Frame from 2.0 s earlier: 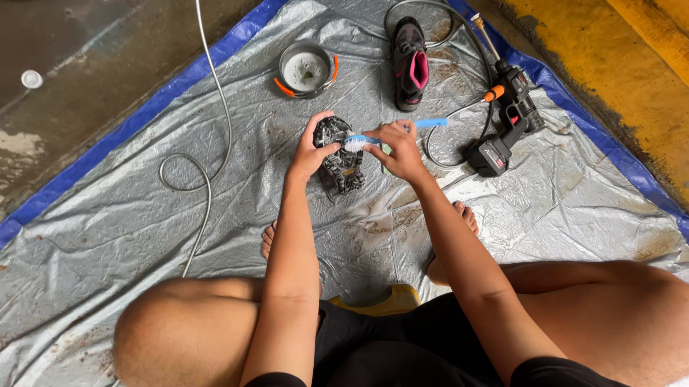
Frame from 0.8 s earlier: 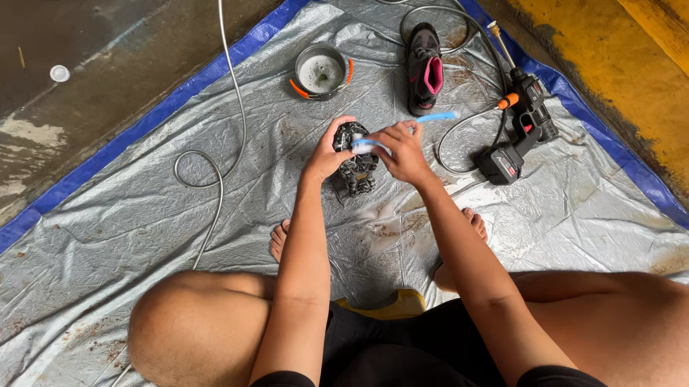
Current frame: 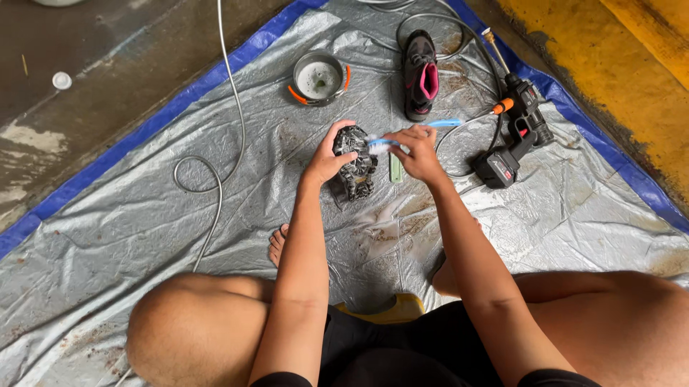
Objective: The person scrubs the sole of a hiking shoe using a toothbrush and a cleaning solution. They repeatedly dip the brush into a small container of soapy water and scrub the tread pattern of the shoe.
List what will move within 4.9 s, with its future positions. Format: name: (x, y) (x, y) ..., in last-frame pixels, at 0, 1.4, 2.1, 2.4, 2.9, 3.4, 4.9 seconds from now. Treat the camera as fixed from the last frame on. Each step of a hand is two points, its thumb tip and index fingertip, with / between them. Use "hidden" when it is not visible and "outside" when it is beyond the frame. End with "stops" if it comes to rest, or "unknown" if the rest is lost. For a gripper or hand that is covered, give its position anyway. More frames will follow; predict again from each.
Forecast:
blue brush with white bristles: (412, 131) (391, 155) (394, 148) (393, 150) (392, 154) (383, 164) (380, 157)
right hand: (387, 147)/(383, 137) (372, 139)/(368, 133) (374, 133)/(367, 128) (370, 140)/(362, 132) (372, 134)/(365, 128) (357, 152)/(363, 136) (348, 150)/(351, 131)

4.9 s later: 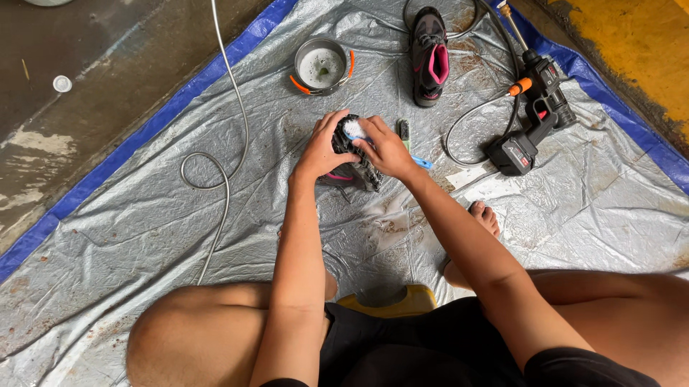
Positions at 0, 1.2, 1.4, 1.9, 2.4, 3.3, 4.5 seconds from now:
black soapy hiking shoe: (353, 155) (356, 155) (357, 156) (357, 155) (359, 168) stops
blue brush with white bristles: (388, 147) (393, 154) (393, 151) (398, 149) (392, 118) (399, 130) (403, 151)
left hand: (359, 162)/(349, 110) (364, 158)/(350, 107) (364, 156)/(350, 106) (359, 158)/(350, 109) (362, 166)/(368, 114) (369, 166)/(382, 119) (356, 139)/(367, 123)
right hand: (353, 141)/(356, 121) (360, 145)/(361, 128) (360, 143)/(360, 126) (364, 138)/(366, 123) (367, 153)/(364, 152) (380, 155)/(373, 147) (369, 157)/(364, 142)

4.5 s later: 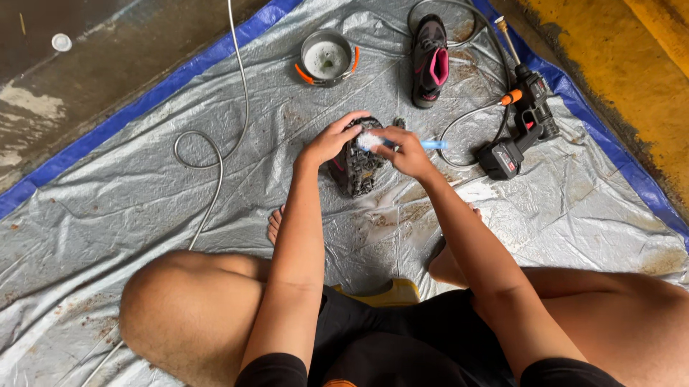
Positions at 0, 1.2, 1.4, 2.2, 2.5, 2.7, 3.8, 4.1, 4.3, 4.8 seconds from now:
black soapy hiking shoe: (358, 158) (360, 155) (359, 157) (352, 151) (351, 146) stops
blue brush with white bristles: (403, 143) (396, 145) (400, 141) (401, 136) (391, 140) (393, 139) (403, 118) (403, 123) stops
left hand: (359, 127)/(371, 113) (356, 120)/(368, 106) (358, 124)/(369, 110) (352, 118)/(358, 105) (346, 114)/(350, 99) (349, 112)/(352, 99) stops
right hand: (370, 146)/(366, 130) (360, 157)/(351, 142) (367, 148)/(365, 129) (366, 142)/(365, 124) (355, 148)/(352, 134) (359, 142)/(360, 127) (371, 133)/(366, 118) (371, 131)/(366, 116) (361, 139)/(355, 125) (366, 130)/(362, 118)

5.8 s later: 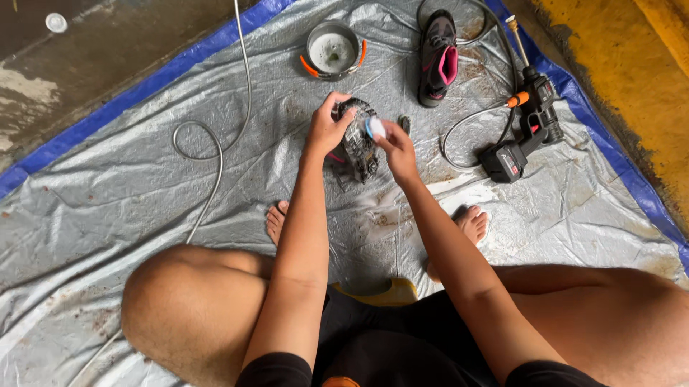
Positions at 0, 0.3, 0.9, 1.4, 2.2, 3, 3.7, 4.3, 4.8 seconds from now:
blue brush with white bristles: (388, 146) (386, 144) (389, 140) (396, 143) (390, 158) (379, 164) (372, 166) (369, 183) (403, 136)
left hand: (354, 109)/(350, 96) (354, 110)/(350, 97) (353, 113)/(348, 99) (353, 113)/(348, 99) (357, 119)/(348, 101) (353, 115)/(344, 98) (351, 113)/(343, 95) (358, 129)/(346, 89) (361, 133)/(361, 102)
right hand: (375, 134)/(376, 119) (369, 132)/(373, 116) (373, 128)/(378, 111) (382, 130)/(386, 116) (382, 134)/(386, 122) (369, 140)/(375, 129) (363, 143)/(367, 133) (355, 165)/(362, 152) (383, 130)/(389, 111)

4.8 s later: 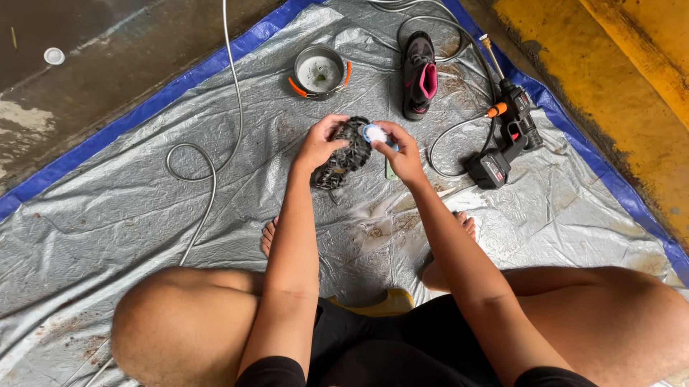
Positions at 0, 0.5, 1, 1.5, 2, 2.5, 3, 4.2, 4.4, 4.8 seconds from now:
black soapy hiking shoe: (343, 154) (343, 150) (345, 174) (344, 174) (344, 176) stops
blue brush with white bristles: (391, 148) (399, 160) (386, 160) (386, 170) (396, 175) (398, 168) (394, 166) (387, 180) (395, 175) (394, 175)
left hand: (350, 147)/(349, 117) (343, 130)/(340, 108) (336, 138)/(330, 127) (343, 142)/(330, 123) (340, 147)/(327, 125) (344, 151)/(331, 129) (348, 152)/(335, 129) (350, 153)/(338, 130) (345, 152)/(332, 131) (343, 152)/(330, 130)
right hand: (372, 143)/(376, 125) (378, 150)/(379, 135) (357, 154)/(358, 140) (358, 160)/(362, 147) (369, 164)/(373, 151) (367, 170)/(365, 158) (361, 170)/(358, 158) (359, 169)/(360, 157) (377, 167)/(378, 159) (363, 169)/(364, 156)

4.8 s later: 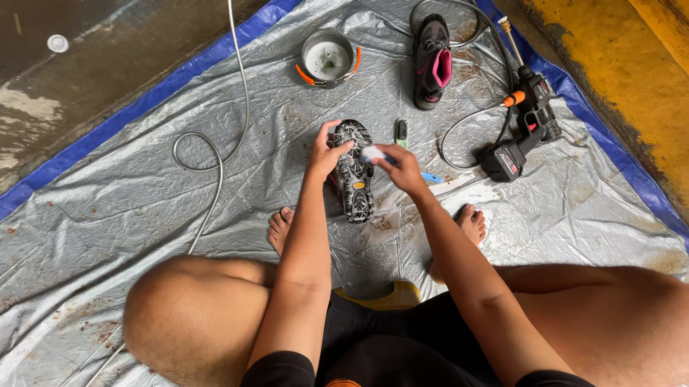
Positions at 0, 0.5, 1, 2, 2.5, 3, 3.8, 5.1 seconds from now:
blue brush with white bristles: (403, 168) (400, 164) (392, 165) (384, 174) (385, 156) (390, 156) (401, 170) (396, 167)
right hand: (371, 161)/(373, 148) (369, 157)/(370, 146) (364, 150)/(368, 140) (351, 165)/(351, 154) (353, 168)/(350, 162) (361, 173)/(358, 158) (372, 163)/(372, 151) (367, 171)/(364, 155)

